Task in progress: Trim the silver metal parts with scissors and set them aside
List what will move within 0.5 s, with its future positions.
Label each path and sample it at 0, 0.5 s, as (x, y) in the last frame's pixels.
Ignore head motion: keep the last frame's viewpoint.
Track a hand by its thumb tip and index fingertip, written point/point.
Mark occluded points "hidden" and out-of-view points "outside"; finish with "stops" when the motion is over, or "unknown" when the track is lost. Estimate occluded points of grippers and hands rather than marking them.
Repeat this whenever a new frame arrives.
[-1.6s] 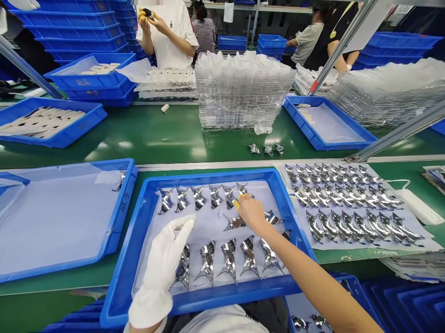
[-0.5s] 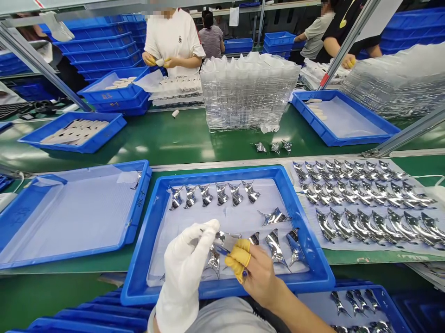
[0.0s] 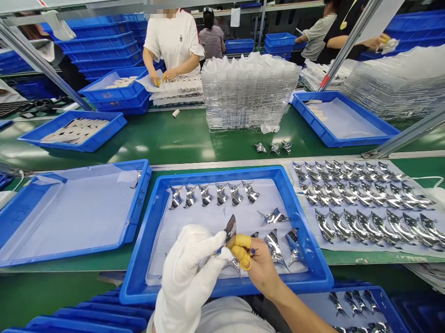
right hand: (230, 245)/(226, 258) (228, 248)/(236, 265)

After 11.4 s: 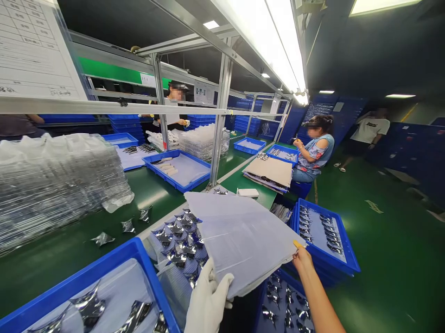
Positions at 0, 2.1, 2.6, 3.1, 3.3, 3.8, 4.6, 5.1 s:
curved silver metal part: hidden (135, 312) (135, 312) (135, 312) (135, 312) (111, 332) hidden hidden
large white paper sheet: (240, 236) (216, 230) (206, 235) stops
blue plastic tray with white liner: (94, 303) (94, 303) (94, 303) outside outside outside stops
thin trimming tool with blue end: hidden (263, 234) hidden hidden hidden outside hidden hidden
left hand: (232, 267)/(214, 256) (205, 299)/(204, 310) outside unknown
right hand: (295, 233)/(294, 233) (256, 216)/(256, 216) unknown

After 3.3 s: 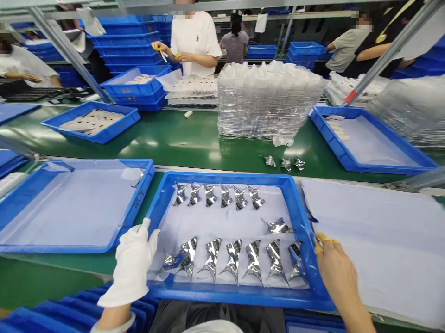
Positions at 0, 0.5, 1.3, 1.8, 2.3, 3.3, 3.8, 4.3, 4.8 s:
curved silver metal part: (277, 227) (271, 227) (229, 271) (229, 290) (219, 296) (222, 302) (224, 302) stops
blue plastic tray with white liner: (226, 233) (219, 240) stops
thin trimming tool with blue end: hidden (267, 221) (250, 309) (260, 294) hidden hidden hidden hidden hidden
left hand: (154, 230)/(147, 222) (217, 233)/(225, 226) (220, 270)/(220, 261) (211, 280)/(222, 275) (205, 274)/(216, 282) (209, 280)/(222, 282) (210, 281)/(223, 282) (215, 279)/(225, 278) (215, 282)/(224, 280)
right hand: (319, 245)/(315, 239) (268, 227)/(269, 234) (231, 292)/(221, 289) (251, 295)/(238, 262) (241, 315)/(221, 298) (236, 308)/(215, 320) (242, 315)/(218, 317) (239, 308)/(221, 326) (241, 312)/(218, 306)

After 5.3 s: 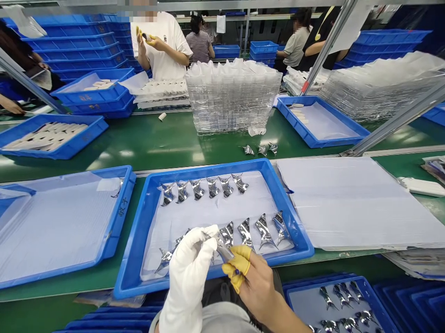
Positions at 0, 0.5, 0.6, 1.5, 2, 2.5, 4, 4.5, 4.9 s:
curved silver metal part: (222, 249) (216, 245) (222, 245) (217, 242) (221, 246) (228, 247) (225, 259) stops
thin trimming tool with blue end: (237, 271) (244, 280) (250, 274) (238, 279) (245, 276) (255, 259) (255, 250) (254, 252) (253, 248)
left hand: (213, 237)/(211, 232) (197, 223)/(210, 230) (194, 226)/(207, 222) (196, 225)/(211, 223) (205, 235)/(206, 225) (213, 245)/(217, 236) (222, 222)/(213, 214) (221, 222)/(214, 212) unknown
right hand: (232, 261)/(220, 258) (236, 262)/(229, 266) (237, 259)/(232, 265) (236, 263)/(223, 259) (242, 259)/(229, 258) (236, 251)/(236, 264) (237, 253)/(240, 258) (234, 253)/(238, 259) (226, 246)/(238, 255)

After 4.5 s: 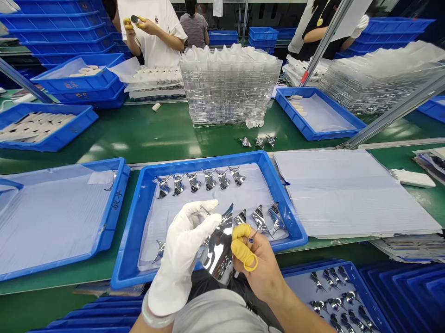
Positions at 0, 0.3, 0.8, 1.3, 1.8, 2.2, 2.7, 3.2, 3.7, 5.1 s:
curved silver metal part: (220, 247) (219, 249) (220, 244) (220, 243) (222, 239) (219, 250) (216, 238) (212, 237) (213, 237) (218, 244)
thin trimming tool with blue end: (251, 240) (249, 237) (250, 239) (251, 240) (249, 245) (245, 236) (246, 237) (239, 265) (242, 248) (248, 236)
right hand: (231, 242)/(235, 248) (223, 235)/(235, 244) (223, 228)/(233, 238) (232, 242)/(233, 249) (228, 243)/(235, 256) (229, 236)/(230, 245) (226, 235)/(229, 245) (233, 255)/(216, 254) (221, 243)/(228, 259) (219, 228)/(232, 242)

